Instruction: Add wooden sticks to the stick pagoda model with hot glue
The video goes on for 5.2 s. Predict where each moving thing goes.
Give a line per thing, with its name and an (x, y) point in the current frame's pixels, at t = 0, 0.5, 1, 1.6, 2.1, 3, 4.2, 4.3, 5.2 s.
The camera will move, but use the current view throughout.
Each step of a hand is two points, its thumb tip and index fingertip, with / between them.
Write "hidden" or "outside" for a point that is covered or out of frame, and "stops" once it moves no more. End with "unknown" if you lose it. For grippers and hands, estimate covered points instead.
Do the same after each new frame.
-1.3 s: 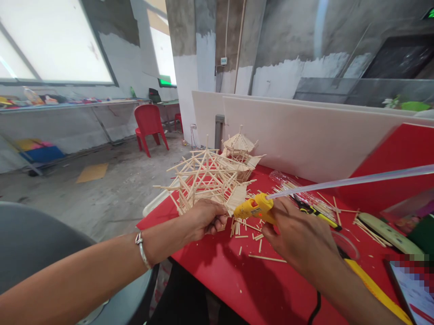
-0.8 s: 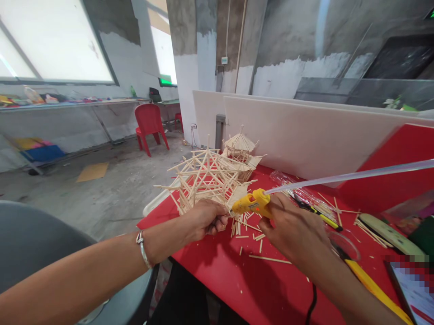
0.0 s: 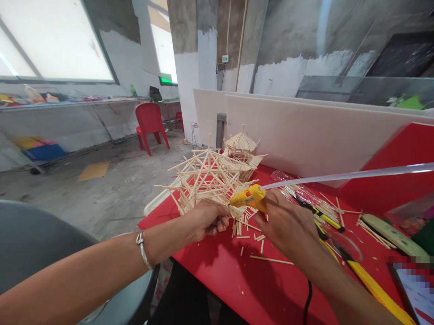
yellow hot glue gun: (250, 197) (255, 202) (259, 206) stops
right hand: (263, 210)/(265, 207) (269, 214)/(270, 210) (275, 220)/(278, 218) stops

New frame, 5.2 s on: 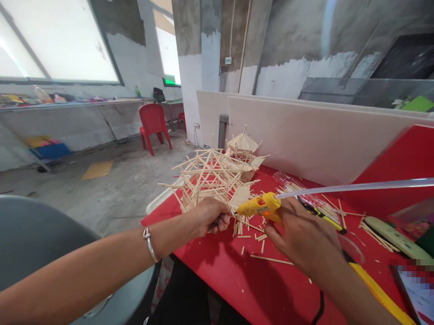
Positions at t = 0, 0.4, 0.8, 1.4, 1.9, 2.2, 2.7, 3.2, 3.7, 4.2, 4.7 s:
yellow hot glue gun: (262, 206) (263, 206) (264, 207) (264, 207) (262, 204) (262, 204) (262, 204) (274, 215) (272, 224) (270, 226) (266, 225)
right hand: (273, 218)/(276, 215) (273, 218)/(277, 215) (274, 220)/(278, 217) (273, 219)/(278, 217) (272, 217)/(275, 214) (271, 217)/(274, 213) (271, 218)/(274, 213) (271, 229)/(284, 226) (270, 236)/(276, 236) (271, 236)/(274, 238) (267, 234)/(269, 237)

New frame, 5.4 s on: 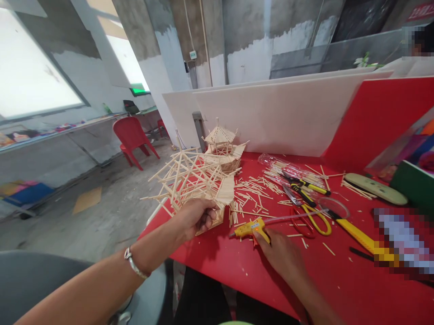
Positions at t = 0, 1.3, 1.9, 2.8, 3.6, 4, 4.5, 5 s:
left hand: (214, 206)/(217, 209) (215, 205)/(218, 210) (216, 205)/(218, 209) (215, 205)/(218, 210) (236, 240)/(239, 245) (236, 228)/(237, 230) (244, 217)/(247, 216) (244, 214)/(246, 215)
right hand: (259, 232)/(264, 236) (226, 211)/(225, 200) (226, 211)/(225, 201) (225, 211)/(224, 200) (256, 206)/(254, 207) (249, 202)/(250, 197) (253, 198)/(254, 193) (246, 199)/(246, 193)

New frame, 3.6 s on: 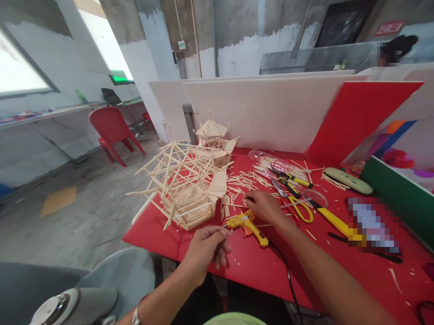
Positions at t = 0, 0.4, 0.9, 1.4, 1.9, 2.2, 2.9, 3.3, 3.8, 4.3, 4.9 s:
short wooden stick: hidden hidden hidden hidden hidden hidden hidden (233, 192) (225, 222) (208, 218) (204, 209)
left hand: (229, 232)/(231, 237) (228, 220)/(229, 223) (236, 210)/(238, 209) (236, 207)/(237, 208) (232, 211)/(233, 212) (226, 211)/(228, 212) (222, 214)/(223, 214) (220, 215)/(221, 215) (224, 216)/(226, 222) (206, 207)/(207, 218) (204, 205)/(203, 212)
right hand: (246, 199)/(245, 201) (240, 196)/(241, 191) (244, 193)/(244, 188) (236, 193)/(236, 188) (238, 194)/(238, 188) unknown

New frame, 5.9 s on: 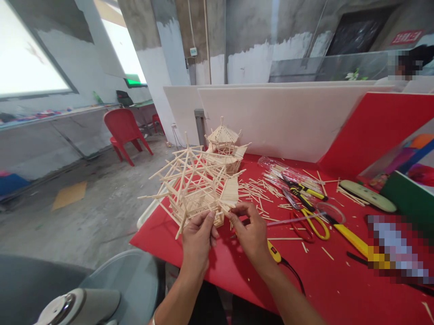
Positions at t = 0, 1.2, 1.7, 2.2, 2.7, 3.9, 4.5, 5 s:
right hand: (229, 213)/(234, 210) (230, 213)/(232, 206) (229, 213)/(232, 206) (229, 212)/(232, 206) (230, 212)/(232, 205) (230, 212)/(232, 205) (245, 216)/(240, 213) (243, 213)/(237, 200)

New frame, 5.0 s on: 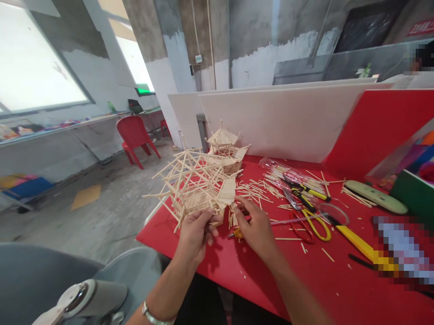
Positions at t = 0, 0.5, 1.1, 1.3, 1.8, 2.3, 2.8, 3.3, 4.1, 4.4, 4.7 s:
short wooden stick: (214, 215) (210, 214) (203, 218) (207, 217) (208, 216) (209, 217) (210, 217) (210, 217) (209, 218) (211, 224) (211, 223)
left hand: (216, 211)/(214, 215) (212, 212)/(208, 218) (206, 216)/(203, 223) (208, 216)/(204, 223) (209, 215)/(206, 222) (209, 215)/(207, 221) (209, 215)/(208, 221) (209, 215)/(208, 220) (210, 215)/(207, 223) (210, 218)/(208, 230) (211, 217)/(210, 233)
right hand: (238, 211)/(233, 199) (236, 210)/(228, 194) (230, 219)/(225, 202) (229, 218)/(225, 202) (229, 218)/(225, 201) (227, 217)/(225, 202) (228, 217)/(224, 201) (227, 216)/(224, 202) (217, 230)/(217, 235) (212, 228)/(209, 231) (213, 226)/(211, 230)

